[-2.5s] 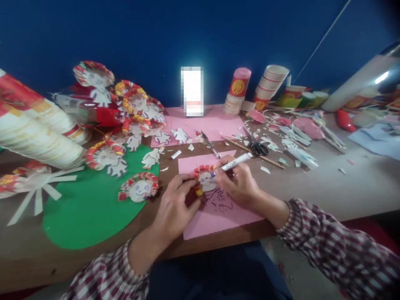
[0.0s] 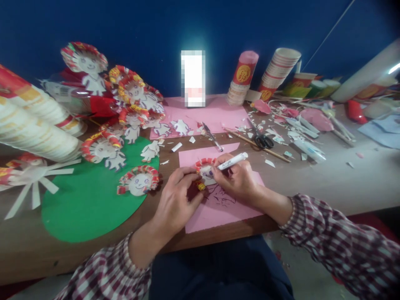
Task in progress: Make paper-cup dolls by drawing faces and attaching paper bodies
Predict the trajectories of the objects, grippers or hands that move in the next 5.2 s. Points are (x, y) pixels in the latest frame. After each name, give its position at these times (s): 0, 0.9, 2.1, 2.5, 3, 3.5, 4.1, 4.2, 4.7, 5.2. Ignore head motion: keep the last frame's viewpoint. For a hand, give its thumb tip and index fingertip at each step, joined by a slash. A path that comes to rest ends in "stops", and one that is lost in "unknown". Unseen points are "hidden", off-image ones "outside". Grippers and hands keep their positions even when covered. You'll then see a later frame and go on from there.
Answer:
white marker pen: (230, 163) (230, 162) (228, 163) (239, 155) (241, 152) (240, 155) (241, 150) (242, 149) (237, 157) (246, 160)
right hand: (214, 170)/(215, 170) (214, 170)/(214, 171) (213, 170)/(214, 172) (221, 161)/(222, 165) (223, 159)/(225, 164) (222, 161)/(224, 166) (224, 155)/(227, 160) (226, 153)/(228, 158) (222, 164)/(222, 167) (229, 167)/(229, 165)

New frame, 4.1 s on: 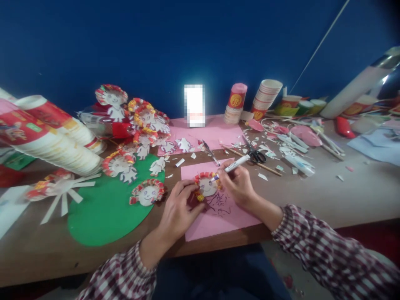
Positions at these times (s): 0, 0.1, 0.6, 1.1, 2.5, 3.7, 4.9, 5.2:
white marker pen: (233, 166) (234, 165) (230, 172) (237, 175) (232, 179) (234, 177) (231, 178) (231, 178)
right hand: (219, 170)/(222, 175) (221, 168)/(223, 173) (217, 178)/(218, 180) (223, 181)/(223, 179) (219, 185)/(218, 184) stops

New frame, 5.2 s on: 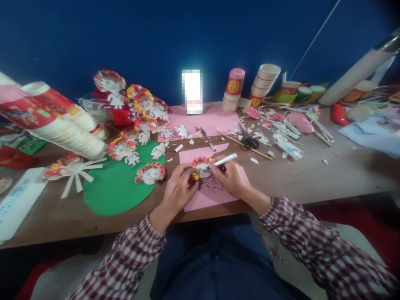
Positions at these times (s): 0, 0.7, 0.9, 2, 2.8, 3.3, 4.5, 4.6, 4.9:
white marker pen: (223, 161) (223, 162) (223, 162) (223, 161) (222, 162) (222, 161) (239, 157) (238, 160) (245, 169)
right hand: (212, 165)/(211, 166) (212, 166)/(210, 166) (212, 166)/(210, 166) (212, 166)/(211, 166) (212, 167)/(210, 167) (212, 166)/(211, 166) (228, 156)/(225, 148) (234, 161)/(228, 147) (247, 166)/(237, 155)

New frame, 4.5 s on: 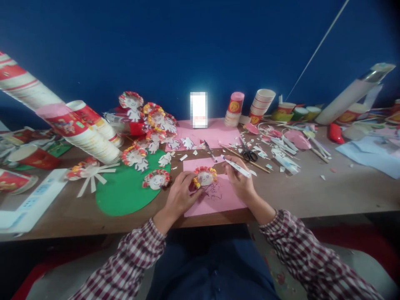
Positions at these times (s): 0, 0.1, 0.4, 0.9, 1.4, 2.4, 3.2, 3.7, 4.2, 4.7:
white marker pen: (238, 167) (237, 170) (244, 180) (242, 178) (245, 179) (242, 170) (247, 165) hidden hidden hidden
left hand: (203, 188)/(199, 175) (200, 186)/(197, 173) (194, 181)/(196, 173) (203, 188)/(197, 173) (200, 186)/(198, 175) (200, 187)/(197, 175) (198, 185)/(196, 175) stops
right hand: (228, 166)/(225, 160) (233, 172)/(228, 159) (246, 177)/(236, 166) (244, 174)/(235, 169) (247, 174)/(236, 170) (245, 176)/(249, 179) (251, 171)/(255, 173) (207, 159)/(210, 158) unknown

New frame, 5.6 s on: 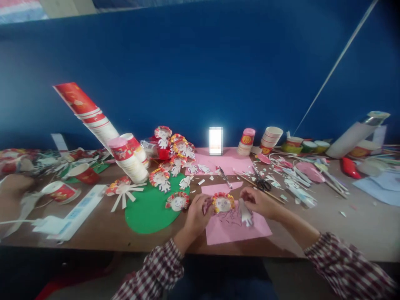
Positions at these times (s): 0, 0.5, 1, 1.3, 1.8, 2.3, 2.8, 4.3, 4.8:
paper-cup doll head with red and yellow fringe: (223, 203) (224, 204) (223, 203) (223, 203) (226, 203) (224, 203) (222, 195) stops
white marker pen: (265, 193) (265, 193) (265, 193) (265, 193) (265, 193) (265, 193) (265, 193) (262, 209) (253, 207)
white paper doll body cutout: (246, 214) (245, 219) (245, 219) (245, 220) (245, 220) (241, 220) (241, 220) (233, 217) (233, 215)
left hand: (212, 205)/(212, 198) (211, 199)/(209, 194) (215, 197)/(214, 195) (216, 197)/(215, 196) (221, 206)/(221, 199) (221, 219)/(224, 214) (219, 202)/(217, 204) (238, 242)/(239, 230) (240, 236)/(236, 227)
right hand: (246, 203)/(241, 199) (248, 206)/(243, 202) (247, 206)/(244, 202) (246, 210)/(244, 204) (247, 211)/(243, 205) (244, 211)/(239, 205) (245, 211)/(240, 205) (259, 202)/(252, 195) (243, 208)/(240, 202)

